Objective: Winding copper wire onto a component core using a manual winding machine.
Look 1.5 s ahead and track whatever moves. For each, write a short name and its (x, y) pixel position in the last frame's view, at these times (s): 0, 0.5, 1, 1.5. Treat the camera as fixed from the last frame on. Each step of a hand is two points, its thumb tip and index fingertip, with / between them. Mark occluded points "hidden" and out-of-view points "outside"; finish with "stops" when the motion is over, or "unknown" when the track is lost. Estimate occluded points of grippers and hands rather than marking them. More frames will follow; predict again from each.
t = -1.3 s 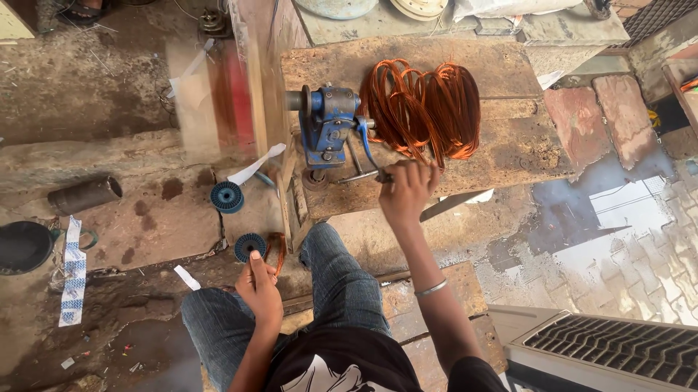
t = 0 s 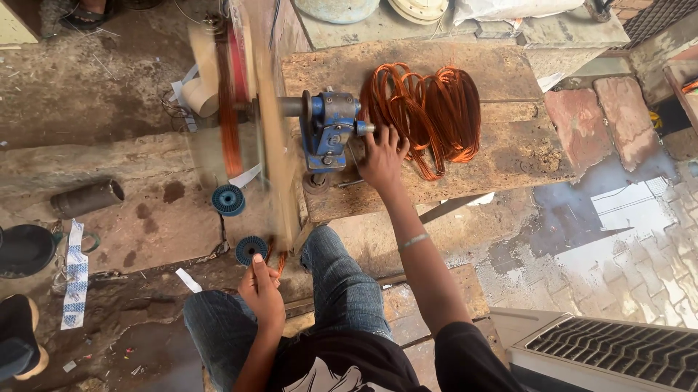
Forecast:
blue winding machine crank handle: (359, 142) (371, 151) (378, 108) (362, 131)
right hand: (369, 163)/(368, 121) (392, 168)/(393, 170) (388, 77)/(410, 45) (351, 140)/(376, 90)

